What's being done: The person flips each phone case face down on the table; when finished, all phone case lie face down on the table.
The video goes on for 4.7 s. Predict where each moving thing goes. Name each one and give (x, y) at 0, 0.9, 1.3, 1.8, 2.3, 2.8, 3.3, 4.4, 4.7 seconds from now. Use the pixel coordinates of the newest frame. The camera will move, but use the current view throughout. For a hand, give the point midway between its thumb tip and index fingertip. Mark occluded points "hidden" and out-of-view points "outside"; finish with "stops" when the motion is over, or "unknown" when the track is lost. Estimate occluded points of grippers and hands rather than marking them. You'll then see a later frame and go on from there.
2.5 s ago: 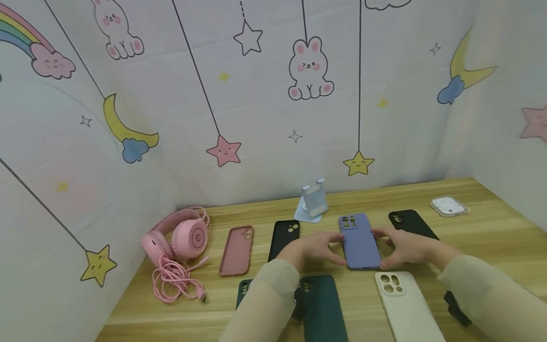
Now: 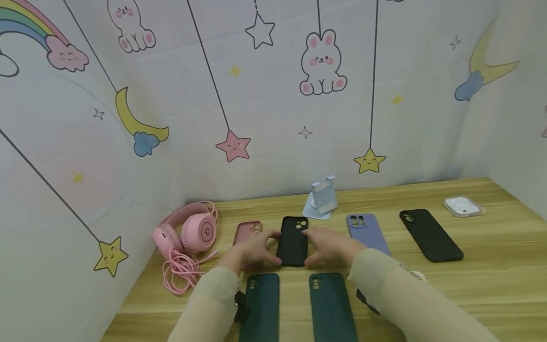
black phone case: (292, 241) (296, 237) (300, 238) (306, 238) (307, 240) (304, 241) (301, 243) stops
left hand: (278, 246) (283, 234) (290, 234) (285, 233) (270, 234) (263, 237) (254, 239) (237, 247) (236, 249)
right hand: (298, 245) (292, 235) (291, 233) (301, 233) (309, 236) (307, 239) (306, 243) (263, 242) (249, 245)

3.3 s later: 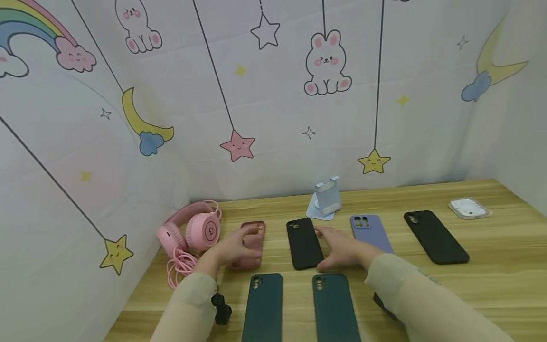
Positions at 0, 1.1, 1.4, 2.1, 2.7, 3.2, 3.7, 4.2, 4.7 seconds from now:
pink phone case: (250, 245) (248, 245) (248, 244) (251, 244) (255, 237) (261, 234) (261, 234) (264, 235) (269, 236)
left hand: (257, 239) (240, 247) (240, 248) (238, 252) (244, 239) (255, 239) stops
right hand: (310, 244) (267, 242) (253, 245) (251, 245) (254, 245) (253, 232) (256, 233) (255, 231) (262, 230)

